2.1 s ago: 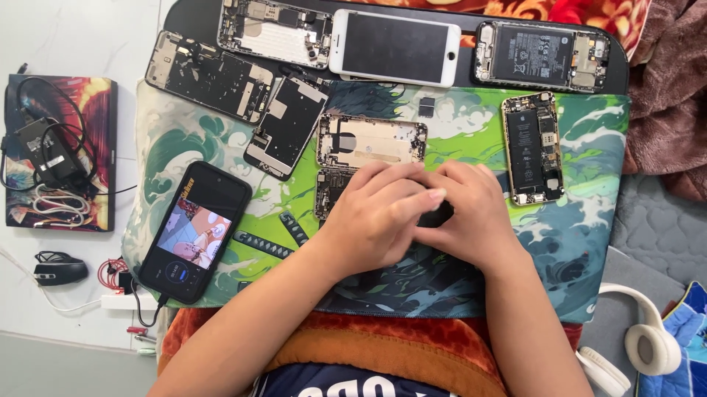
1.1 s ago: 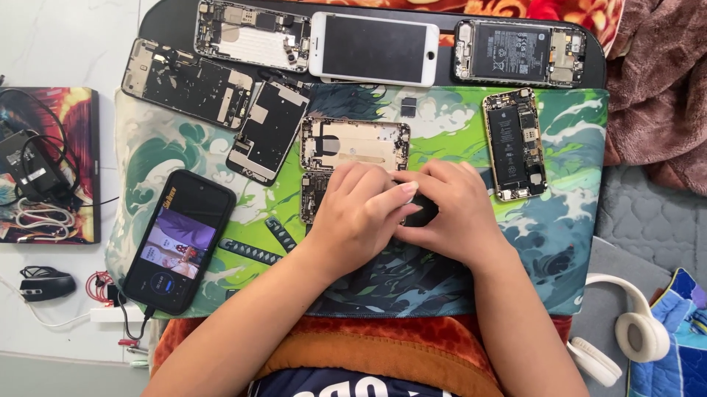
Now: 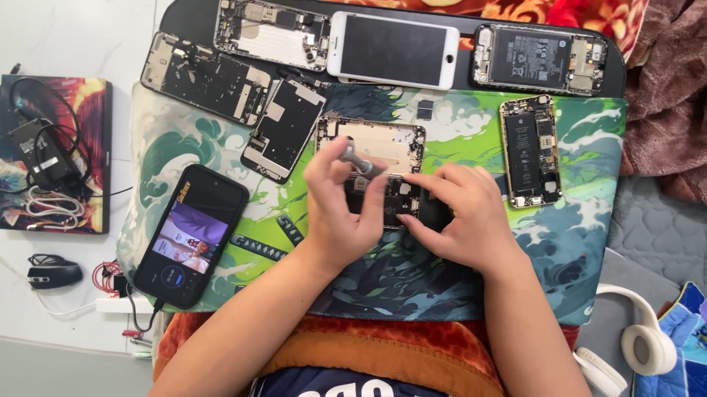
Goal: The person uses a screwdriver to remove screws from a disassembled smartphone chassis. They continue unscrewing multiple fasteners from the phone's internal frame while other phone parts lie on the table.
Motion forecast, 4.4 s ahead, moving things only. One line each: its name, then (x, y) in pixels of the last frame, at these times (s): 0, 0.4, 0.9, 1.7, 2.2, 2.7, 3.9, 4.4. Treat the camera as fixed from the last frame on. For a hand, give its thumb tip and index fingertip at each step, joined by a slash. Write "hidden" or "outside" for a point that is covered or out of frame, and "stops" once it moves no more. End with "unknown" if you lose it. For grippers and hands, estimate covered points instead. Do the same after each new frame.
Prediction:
gray precision screwdriver: (359, 162) (354, 150) (383, 143) (376, 149) (378, 153) (379, 153) (376, 161) (381, 161)
left hand: (380, 178)/(340, 135) (370, 161)/(332, 125) (396, 154)/(370, 117) (394, 164)/(353, 118) (399, 167)/(359, 122) (399, 167)/(361, 122) (402, 175)/(360, 137) (401, 174)/(362, 137)
right hand: (405, 213)/(404, 177) (406, 216)/(404, 175) (408, 212)/(407, 175) (414, 185)/(412, 182) stops

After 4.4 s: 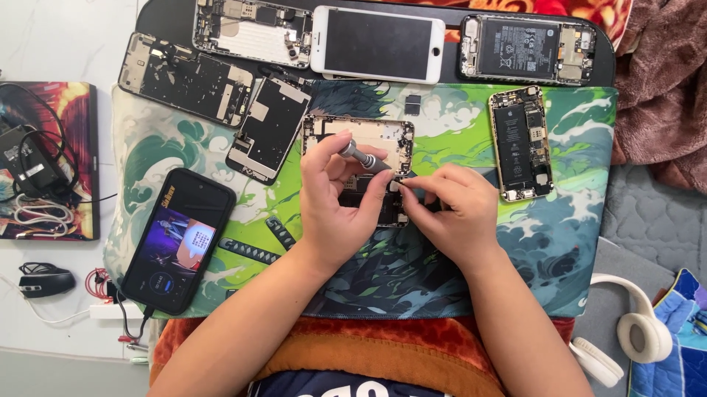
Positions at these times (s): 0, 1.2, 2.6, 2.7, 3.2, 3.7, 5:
gray precision screwdriver: (367, 160) (366, 160) (387, 210) (387, 210) (407, 217) (406, 233) (401, 237)
left hand: (389, 172)/(345, 135) (390, 171)/(347, 133) (399, 215)/(386, 187) (401, 216)/(388, 188) (406, 224)/(408, 204) (404, 229)/(439, 237) (394, 234)/(429, 242)
right hand: (406, 182)/(404, 181) (406, 185)/(405, 182) (392, 220)/(393, 173) stops

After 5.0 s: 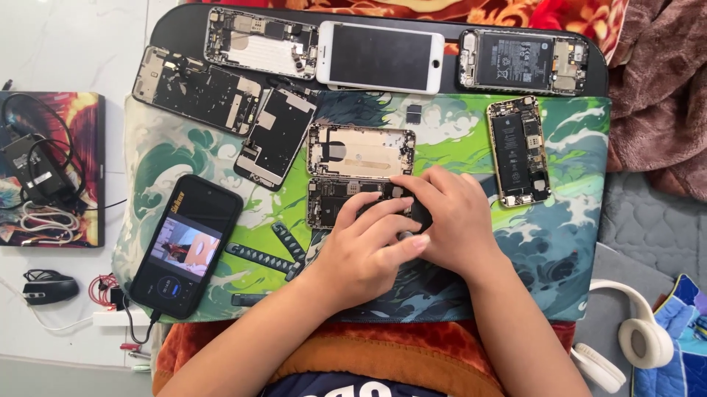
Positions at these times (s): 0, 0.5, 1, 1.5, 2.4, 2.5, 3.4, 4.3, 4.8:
gray precision screwdriver: (405, 236) (407, 238) (408, 236) (363, 189) (363, 161) (364, 161) (364, 164) stops
left hand: (398, 234)/(433, 240) (414, 237)/(436, 240) (400, 227)/(430, 238) (377, 193)/(357, 172) (381, 173)/(345, 135) (383, 173)/(345, 132) (381, 176)/(345, 138) (387, 179)/(348, 142) (388, 180)/(350, 143)
right hand: (393, 223)/(395, 177) (393, 223)/(393, 178) (393, 223)/(394, 182) (386, 229)/(393, 180) (394, 196)/(397, 182) (394, 194)/(397, 186) stops

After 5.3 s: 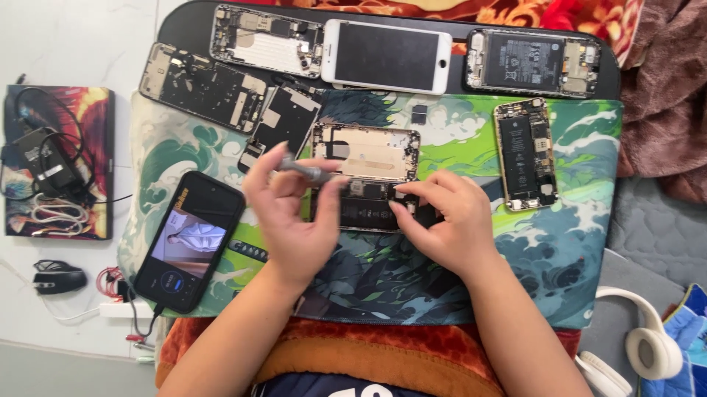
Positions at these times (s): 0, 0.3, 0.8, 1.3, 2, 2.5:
gray precision screwdriver: (307, 171) (274, 189) (279, 188) (281, 188) (318, 213) (309, 209)
left hand: (339, 181)/(281, 147) (297, 197)/(239, 174) (301, 193)/(250, 168) (301, 193)/(253, 167) (344, 212)/(317, 201) (322, 206)/(307, 200)
right hand: (394, 204)/(399, 189) (385, 231)/(396, 177) (382, 228)/(392, 180) (380, 228)/(390, 179) stops

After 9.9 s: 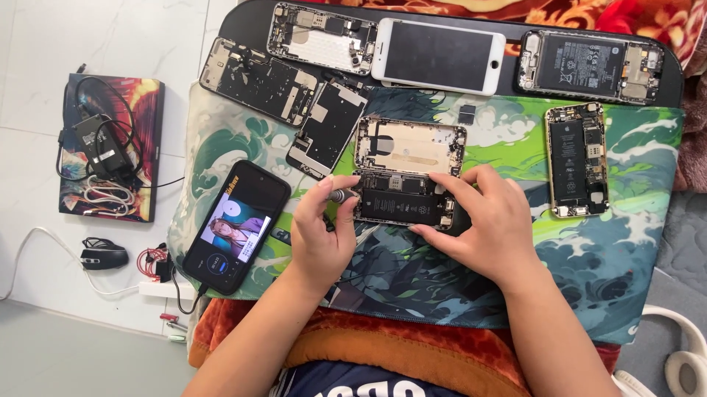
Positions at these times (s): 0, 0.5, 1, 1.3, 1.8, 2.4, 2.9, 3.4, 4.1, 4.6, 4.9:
gray precision screwdriver: (342, 195) (347, 205) (349, 201) (350, 200) (324, 190) (377, 170) (374, 168) (387, 165) (405, 177) hidden hidden
left hand: (353, 195)/(330, 178) (349, 219)/(350, 191) (348, 220)/(355, 186) (350, 219)/(356, 182) (336, 196)/(308, 169) (386, 179)/(355, 137) (383, 175)/(364, 138) (395, 173)/(383, 137) (403, 183)/(413, 161) (383, 207)/(417, 172) (383, 213)/(428, 180)
right hand: (416, 225)/(430, 176) (418, 226)/(429, 178) (415, 228)/(428, 178) (417, 227)/(430, 179) (419, 227)/(431, 178) (404, 187)/(406, 190) (419, 181)/(418, 168) (416, 230)/(429, 179) stops

